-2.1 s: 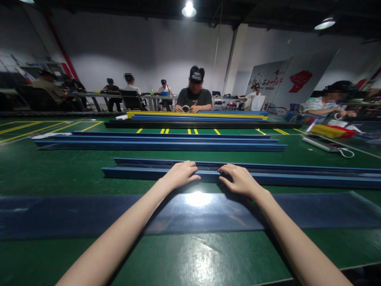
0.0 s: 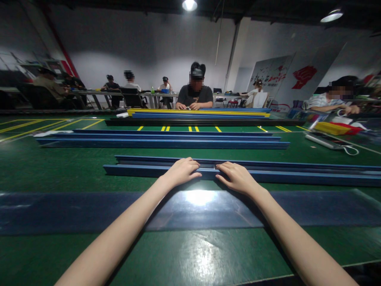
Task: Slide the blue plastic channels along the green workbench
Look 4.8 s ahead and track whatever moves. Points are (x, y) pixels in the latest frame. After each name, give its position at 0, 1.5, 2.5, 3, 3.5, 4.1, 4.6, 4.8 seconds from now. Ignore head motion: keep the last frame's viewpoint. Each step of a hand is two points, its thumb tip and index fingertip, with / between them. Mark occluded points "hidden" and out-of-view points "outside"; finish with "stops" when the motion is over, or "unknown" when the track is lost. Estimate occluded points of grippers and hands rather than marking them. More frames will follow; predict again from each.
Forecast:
left hand: (202, 176)/(199, 171) (201, 175)/(194, 171) (201, 175)/(194, 171) (201, 176)/(194, 171) (201, 175)/(194, 171) (204, 177)/(198, 173) (186, 176)/(180, 171) (184, 176)/(178, 172)
right hand: (217, 176)/(216, 172) (217, 175)/(219, 175) (218, 175)/(220, 175) (217, 175)/(220, 175) (219, 175)/(220, 176) (224, 175)/(225, 176) (216, 176)/(221, 176) (206, 177)/(209, 175)

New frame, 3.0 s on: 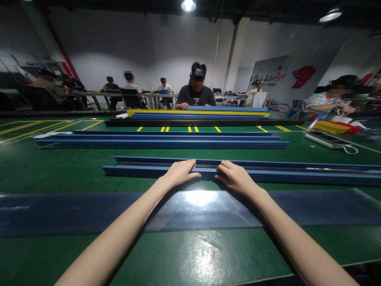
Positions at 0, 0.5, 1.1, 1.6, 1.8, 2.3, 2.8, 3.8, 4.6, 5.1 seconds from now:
left hand: (200, 176)/(193, 171) (201, 176)/(194, 171) (204, 177)/(197, 173) (185, 176)/(180, 172) stops
right hand: (217, 175)/(219, 175) (218, 175)/(219, 176) (223, 175)/(225, 176) (216, 176)/(221, 176) (205, 177)/(208, 175) (198, 175)/(198, 174) (202, 174)/(201, 174) (205, 177)/(205, 172) stops

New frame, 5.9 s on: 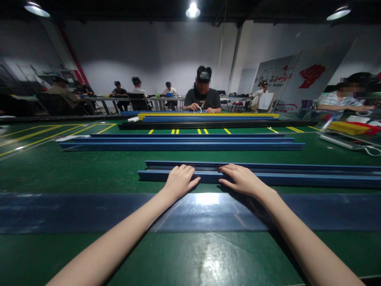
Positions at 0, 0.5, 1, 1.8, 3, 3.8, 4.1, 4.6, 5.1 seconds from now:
long blue plastic channel: (268, 176) (264, 175) (258, 175) (258, 176) (252, 174) (248, 174) (248, 173) (245, 173) (245, 173)
left hand: (199, 178)/(193, 174) (193, 180)/(190, 175) (185, 178)/(183, 175) (179, 177)/(180, 172) (169, 179)/(171, 172) (158, 176)/(156, 175) (154, 177)/(153, 176) (151, 178)/(150, 176) (155, 180)/(157, 177)
right hand: (220, 180)/(220, 174) (212, 178)/(211, 174) (201, 176)/(202, 174) (203, 177)/(201, 175) (190, 179)/(191, 176) (185, 176)/(187, 176) (183, 175)/(186, 176) (177, 175)/(179, 176) (174, 175)/(178, 177)

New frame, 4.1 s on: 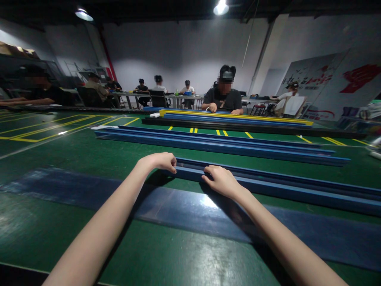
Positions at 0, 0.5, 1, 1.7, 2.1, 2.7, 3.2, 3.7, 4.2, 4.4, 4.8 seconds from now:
long blue plastic channel: (279, 185) (275, 185) (274, 184) (297, 189) (304, 189) (307, 190) (304, 190) (290, 183) (274, 178) (265, 175) (257, 171)
left hand: (174, 173)/(173, 172) (171, 173)/(170, 171) (176, 176)/(176, 174) (197, 183)/(191, 176) (230, 187)/(220, 181) (270, 182)/(257, 172) (262, 175)/(251, 173) (227, 166)/(221, 166) (229, 165)/(225, 161) (246, 164)/(239, 163) (238, 163)/(233, 163)
right hand: (204, 176)/(205, 177) (197, 175)/(199, 176) (195, 174)/(198, 176) (227, 180)/(227, 182) (247, 184)/(245, 185) (281, 190)/(281, 191) (274, 186)/(278, 188) (282, 185)/(279, 172) (271, 179)/(272, 168) (252, 173)/(255, 163) (269, 177)/(268, 164)

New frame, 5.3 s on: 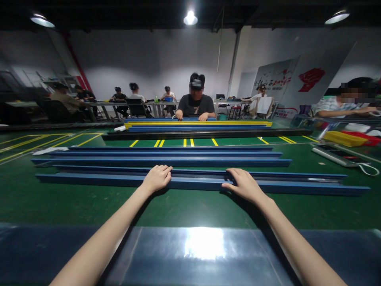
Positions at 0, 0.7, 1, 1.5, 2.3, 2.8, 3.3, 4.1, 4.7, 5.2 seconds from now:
long blue plastic channel: (199, 180) (198, 177) (202, 173) (198, 171) (198, 171) (195, 173) stops
long blue plastic channel: (171, 149) (171, 149) (171, 149) (171, 149) (171, 149) (171, 149) (175, 152) (175, 149) (173, 154) (162, 188)
left hand: (170, 173)/(173, 170) (172, 170)/(174, 162) (183, 168)/(185, 159) (186, 165)/(183, 159) (183, 165)/(183, 162) (184, 152)/(185, 148) (186, 155)/(186, 147) (178, 153)/(177, 142) (166, 159)/(169, 144) (158, 198)/(162, 174)
right hand: (223, 184)/(224, 172) (224, 182)/(224, 170) (233, 179)/(232, 168) (220, 170)/(221, 161) (219, 167)/(221, 163) (216, 153)/(216, 151) (210, 156)/(209, 149) (200, 153)/(200, 143) (201, 156)/(205, 146) (198, 198)/(202, 179)

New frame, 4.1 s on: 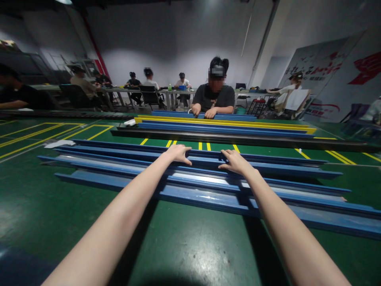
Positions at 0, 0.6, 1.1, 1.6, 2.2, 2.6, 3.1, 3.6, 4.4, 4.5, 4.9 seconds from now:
long blue plastic channel: (188, 157) (187, 174) (171, 219) (158, 220) (157, 226) (156, 231) (147, 220) (141, 220) (130, 231) (130, 230) (130, 226)
left hand: (192, 166)/(191, 148) (178, 188)/(182, 159) (164, 247)/(171, 200) (158, 247)/(165, 203) (182, 250)/(183, 211) (215, 234)/(209, 227) (190, 218)/(193, 209) (182, 211)/(177, 209) (236, 245)/(230, 224) (235, 244)/(229, 223) (215, 232)/(214, 215)
right hand: (219, 167)/(220, 153) (227, 191)/(232, 171) (220, 257)/(224, 219) (207, 257)/(215, 221) (205, 261)/(213, 223) (262, 245)/(262, 226) (252, 252)/(251, 224) (271, 254)/(277, 224) (261, 270)/(262, 231) (266, 269)/(267, 231) (270, 268)/(271, 231)

